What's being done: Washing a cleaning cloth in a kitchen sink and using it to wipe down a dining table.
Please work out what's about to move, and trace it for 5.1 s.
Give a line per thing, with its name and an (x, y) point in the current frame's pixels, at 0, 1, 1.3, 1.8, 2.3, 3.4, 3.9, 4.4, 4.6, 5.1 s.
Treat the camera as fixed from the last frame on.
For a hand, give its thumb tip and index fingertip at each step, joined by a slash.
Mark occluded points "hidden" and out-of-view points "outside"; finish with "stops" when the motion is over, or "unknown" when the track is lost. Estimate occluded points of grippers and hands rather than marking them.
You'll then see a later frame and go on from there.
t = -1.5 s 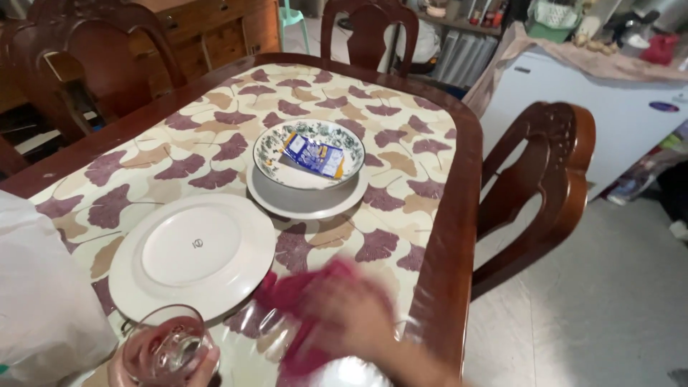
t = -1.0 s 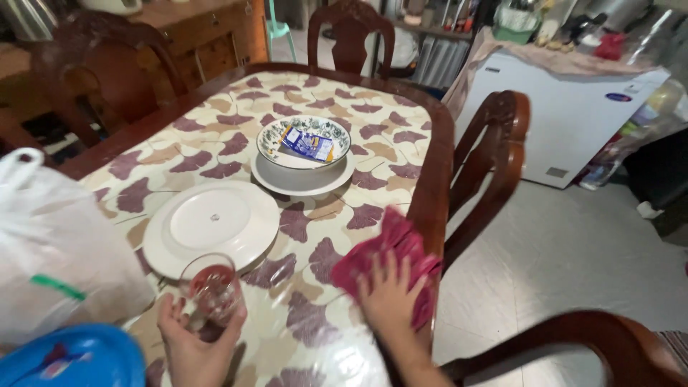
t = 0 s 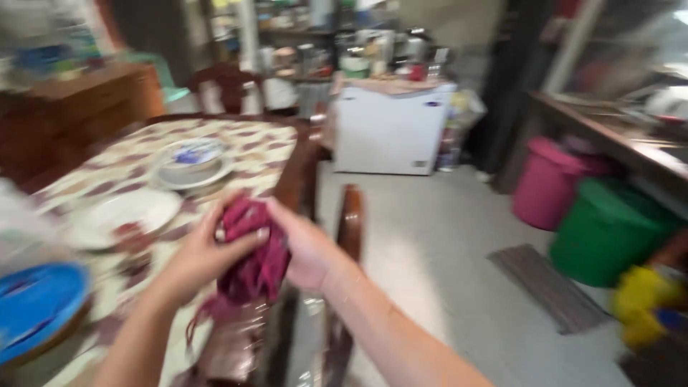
magenta cleaning cloth: (252, 249) outside outside outside outside (626, 178) outside outside outside outside
left hand: (264, 238)/(243, 196) outside outside outside outside (622, 167)/(632, 165) outside outside outside outside
right hand: (274, 206)/(243, 218) outside outside outside outside (631, 177)/(631, 179) outside outside outside outside

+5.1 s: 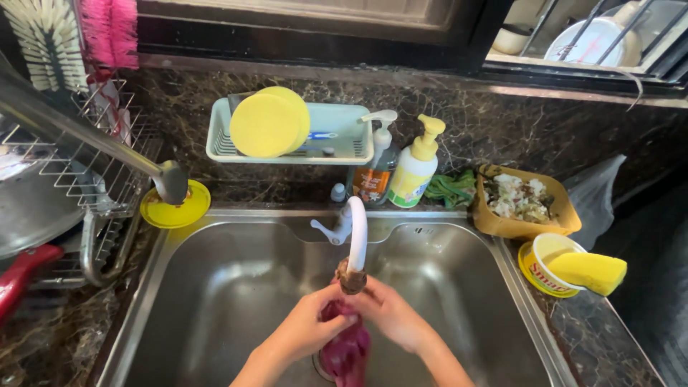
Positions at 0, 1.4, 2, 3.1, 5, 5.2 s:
magenta cleaning cloth: (344, 344) (368, 304) (321, 327) (314, 335) (416, 342) (407, 326)
left hand: (351, 316)/(352, 296) (369, 317)/(367, 286) (338, 354)/(341, 315) (334, 358)/(333, 325) unknown
right hand: (353, 291)/(343, 272) (370, 294)/(348, 285) (311, 296)/(309, 299) (322, 275)/(302, 287) (432, 296)/(415, 312) (440, 298)/(425, 302)

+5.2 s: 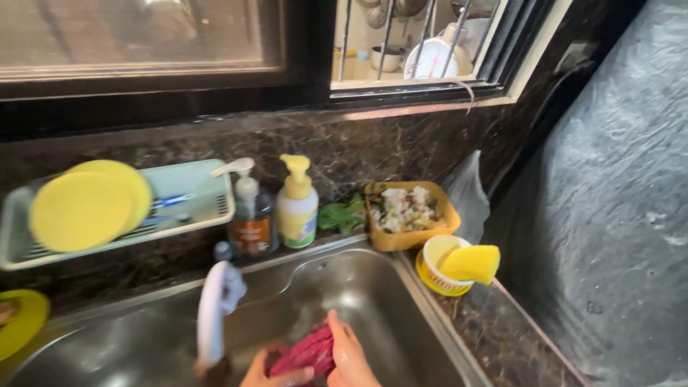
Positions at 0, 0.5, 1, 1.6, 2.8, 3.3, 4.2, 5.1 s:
magenta cleaning cloth: (306, 353) (300, 193) (280, 209) (308, 176) stops
left hand: (307, 371)/(290, 350) (302, 209)/(277, 185) (295, 243)/(285, 208) (95, 225)/(87, 214) (137, 165)/(157, 145) (130, 159)/(149, 139) (200, 305)/(218, 290) (270, 280)/(250, 269)
right hand: (334, 313)/(324, 322) (322, 181)/(318, 180) (299, 210)/(293, 196) (145, 195)/(118, 165) (169, 155)/(121, 146) (160, 147)/(113, 134) unknown

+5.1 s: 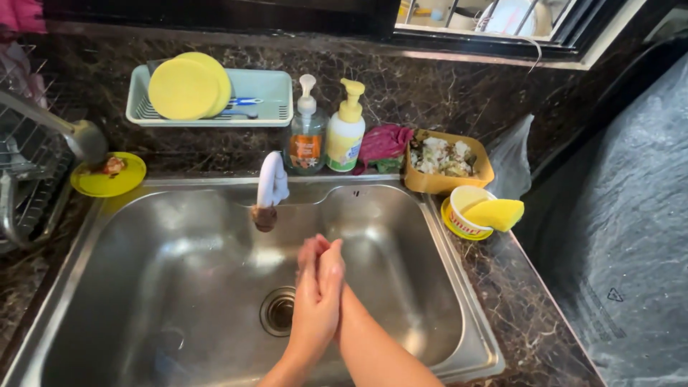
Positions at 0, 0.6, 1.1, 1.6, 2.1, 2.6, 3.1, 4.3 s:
left hand: (332, 265)/(311, 245) (327, 271)/(329, 285) (334, 296)/(339, 286) (306, 295)/(302, 297) (304, 290)/(306, 290) (270, 277)/(291, 271) (286, 257)/(303, 260) (308, 270)/(287, 250)
right hand: (337, 233)/(315, 246) (274, 315)/(267, 308) (326, 267)/(328, 283) (293, 219)/(280, 194) (276, 253)/(271, 238) (282, 264)/(275, 267) (285, 264)/(284, 262) (312, 248)/(300, 253)

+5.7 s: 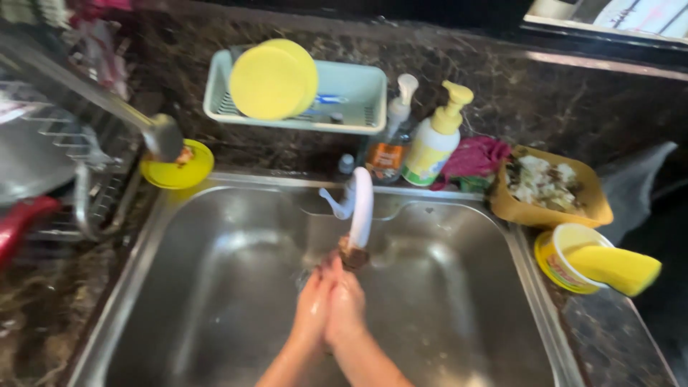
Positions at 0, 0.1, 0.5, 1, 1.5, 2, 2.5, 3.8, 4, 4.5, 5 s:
white faucet lever: (333, 203) (333, 203) (333, 203) (333, 203) (333, 203) (329, 206) (329, 220) stops
left hand: (330, 271)/(336, 267) (336, 283)/(323, 266) (310, 264)/(316, 269) (345, 260)/(358, 260) (302, 221)/(308, 211) (323, 215)/(327, 188) (283, 177)/(299, 150) (315, 323)/(325, 290) (322, 343)/(333, 309) outside/(257, 343) (275, 318)/(196, 247)
right hand: (336, 268)/(322, 262) (341, 267)/(327, 249) (334, 299)/(316, 284) (364, 262)/(344, 263) (325, 272)/(325, 278) (319, 259)/(314, 253) (418, 220)/(398, 198) (380, 282)/(359, 254) (399, 297)/(371, 295) (454, 269)/(435, 261) (411, 291)/(418, 248)

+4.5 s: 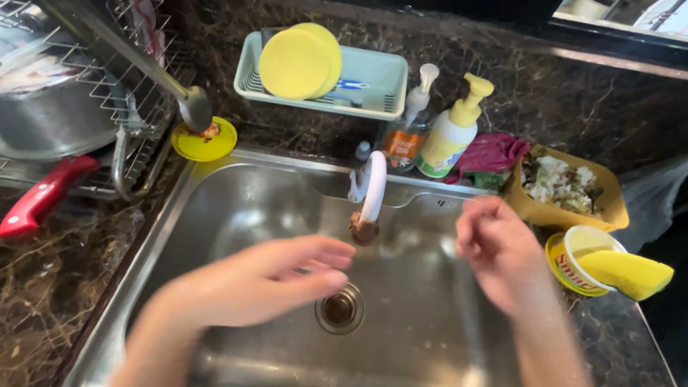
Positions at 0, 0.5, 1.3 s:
left hand: (326, 291)/(340, 259) (346, 257)/(296, 205) (321, 217)/(278, 160)
right hand: (483, 246)/(469, 238) (447, 265)/(457, 240) (571, 196)/(514, 184)

